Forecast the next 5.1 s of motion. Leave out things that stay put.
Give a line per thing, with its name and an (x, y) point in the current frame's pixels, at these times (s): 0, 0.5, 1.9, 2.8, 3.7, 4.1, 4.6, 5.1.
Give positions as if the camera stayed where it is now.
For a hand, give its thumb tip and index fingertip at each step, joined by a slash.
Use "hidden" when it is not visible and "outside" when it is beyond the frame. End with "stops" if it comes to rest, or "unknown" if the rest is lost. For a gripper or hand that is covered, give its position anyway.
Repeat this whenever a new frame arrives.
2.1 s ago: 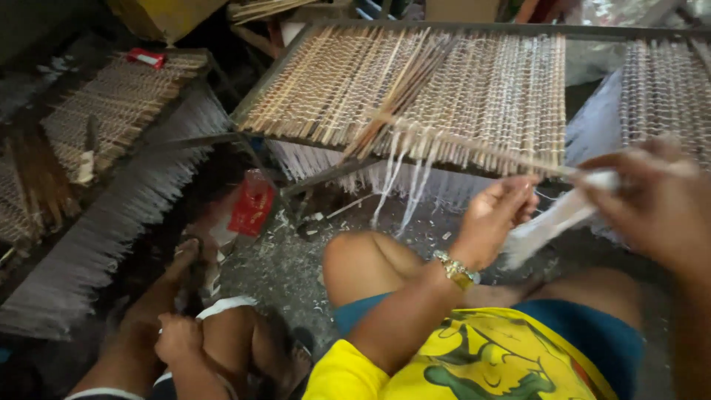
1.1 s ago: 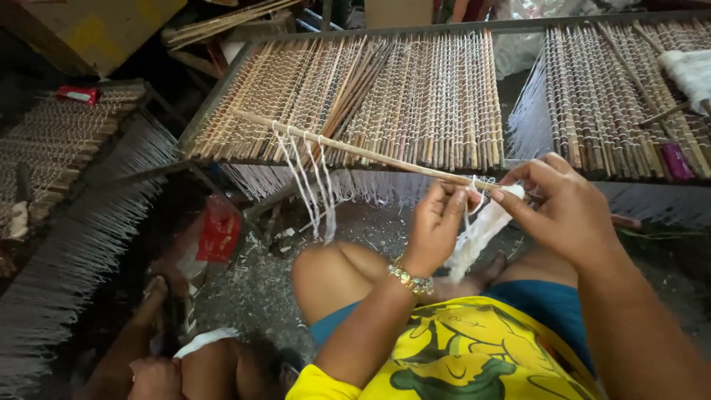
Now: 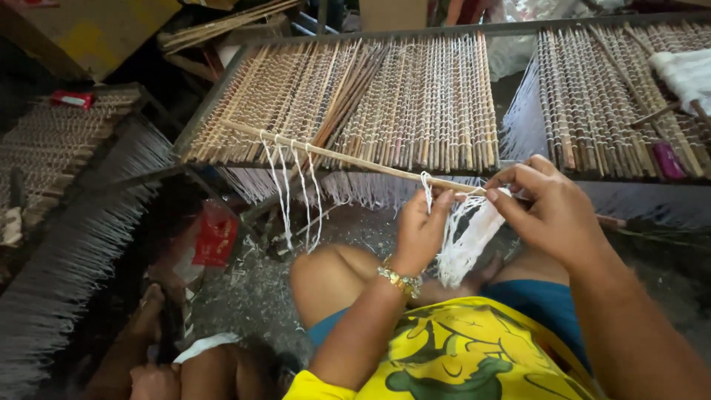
wooden stick with hanging white strings: (424, 179) (418, 179) (430, 177) (441, 172) (444, 176) (405, 176) (393, 167) (387, 166)
small bundle of white strings: (473, 236) (471, 236) (482, 235) (501, 227) (490, 225) (474, 235) (490, 229) (486, 238)
left hand: (450, 195)/(457, 198) (462, 205)/(466, 202) (392, 183)/(405, 189) (356, 167)/(361, 178) (453, 178)/(465, 168) (475, 205)/(472, 198) (462, 195)/(474, 194) (442, 188)/(449, 186)
right hand: (492, 194)/(489, 192) (484, 197)/(492, 193) (495, 196)/(494, 192) (510, 189)/(517, 181) (516, 192)/(514, 177) (511, 181)/(499, 182) (492, 193)/(507, 189) (491, 194)/(506, 191)

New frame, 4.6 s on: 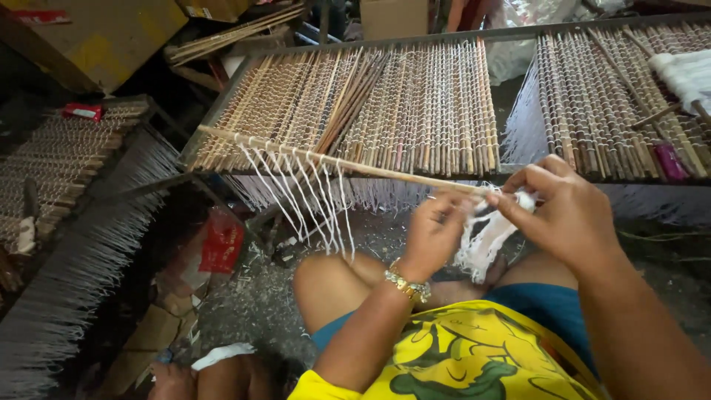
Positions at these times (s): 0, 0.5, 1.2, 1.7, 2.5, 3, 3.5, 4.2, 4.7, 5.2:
wooden stick with hanging white strings: (394, 176) (388, 174) (388, 172) (368, 160) (416, 154) (450, 112) (373, 165) (345, 154) (341, 151) (341, 159)
small bundle of white strings: (491, 236) (487, 245) (493, 240) (478, 239) (513, 224) (551, 191) (481, 245) (494, 239) (488, 240) (480, 245)
left hand: (463, 202)/(475, 200) (442, 195)/(450, 193) (410, 190)/(425, 197) (422, 187)/(427, 205) (365, 173)/(374, 189) (420, 231)/(419, 238) (457, 182)/(474, 176) (481, 198)/(485, 204) (463, 195)/(467, 194) (480, 203)/(486, 202)
right hand: (493, 200)/(508, 195) (492, 201)/(507, 198) (503, 201)/(494, 189) (490, 198)/(473, 187) (528, 176)/(532, 162) (557, 125)/(561, 123) (519, 191)/(508, 188) (516, 194)/(504, 189) (518, 193)/(501, 193) (511, 202)/(498, 194)

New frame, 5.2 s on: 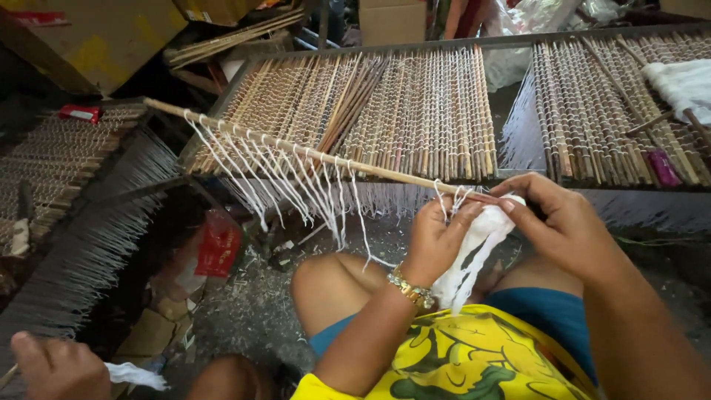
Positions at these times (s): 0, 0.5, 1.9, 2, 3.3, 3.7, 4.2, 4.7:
wooden stick with hanging white strings: (339, 161) (338, 160) (339, 146) (343, 150) (353, 157) (337, 159) (330, 153) (325, 157)
small bundle of white strings: (475, 247) (476, 239) (481, 234) (473, 236) (498, 213) (482, 236) stops
left hand: (476, 205)/(481, 204) (445, 202)/(444, 194) (415, 176)/(424, 196) (398, 173)/(406, 190) (493, 202)/(495, 195) (479, 200)/(481, 198) (480, 213)/(477, 204) (489, 209)/(490, 206)
right hand: (506, 204)/(493, 196) (512, 202)/(496, 192) (496, 194)/(500, 197) (494, 194)/(499, 193) (519, 178)/(505, 174) (504, 188)/(497, 184) (513, 183)/(499, 179) (511, 186)/(496, 181)

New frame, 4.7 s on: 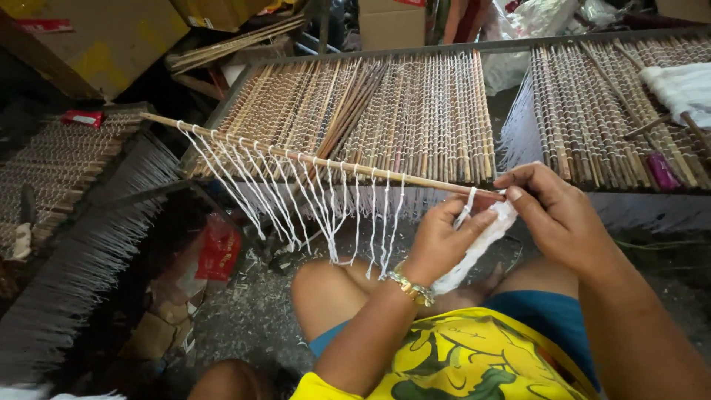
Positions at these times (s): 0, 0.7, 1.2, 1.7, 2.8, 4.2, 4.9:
wooden stick with hanging white strings: (327, 162) (319, 170) (288, 177) (329, 185) (307, 157) (303, 163) (308, 147)
small bundle of white strings: (480, 242) (480, 237) (519, 276) (562, 318) stops
left hand: (491, 213)/(491, 210) (436, 189)/(450, 185) (385, 185)/(399, 181) (429, 204)/(442, 199) (473, 211)/(471, 210) (437, 205)/(444, 203) (423, 189)/(431, 210)
right hand: (512, 190)/(497, 186) (526, 211)/(515, 203) (657, 268)/(658, 246) (519, 246)/(524, 241) (489, 205)/(498, 199) (508, 209)/(487, 190) (516, 200)/(487, 178)

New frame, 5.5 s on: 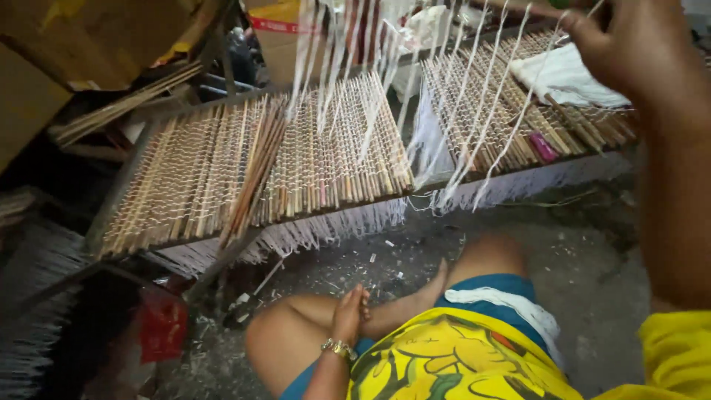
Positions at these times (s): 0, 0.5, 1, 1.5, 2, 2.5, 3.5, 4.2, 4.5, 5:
wooden stick with hanging white strings: (444, 2) (458, 17) (470, 29) (480, 40) (480, 56) (442, 103) (401, 128) stops
left hand: (360, 284)/(368, 296) (363, 284)/(372, 296) (364, 287)/(374, 296) (364, 286)/(374, 297) (364, 288)/(373, 299) (366, 292)/(375, 301) (367, 297)/(375, 306) (325, 261)/(326, 263) (255, 234)/(245, 223) (243, 219)/(238, 212)

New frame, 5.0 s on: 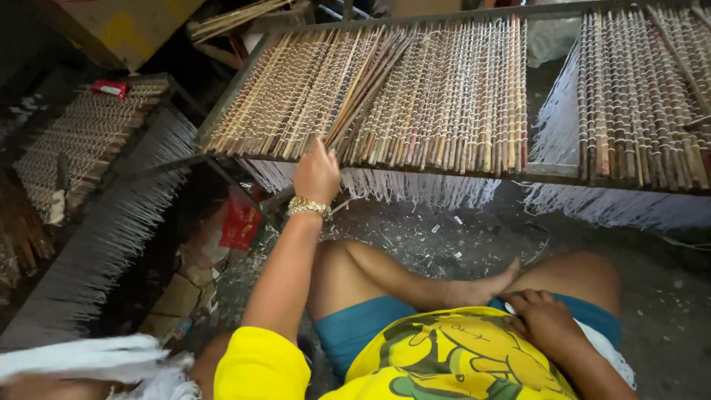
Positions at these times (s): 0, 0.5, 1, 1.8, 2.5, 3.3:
bunch of bare wooden sticks: (364, 91) (364, 91) (364, 91) (367, 78) (410, 82) (416, 99)
dark brown wooden stick: hidden hidden (638, 280) (635, 180) (456, 79) hidden
left hand: (330, 151)/(327, 143) (410, 278)/(426, 282) (353, 172)/(338, 156) (327, 157)/(325, 149) (390, 164)/(393, 161) (425, 294)/(427, 301)
right hand: (508, 321)/(499, 295) (503, 274)/(490, 243) (606, 293)/(575, 288) (559, 285)/(534, 276) (440, 142)/(455, 121) (654, 139)/(636, 122)

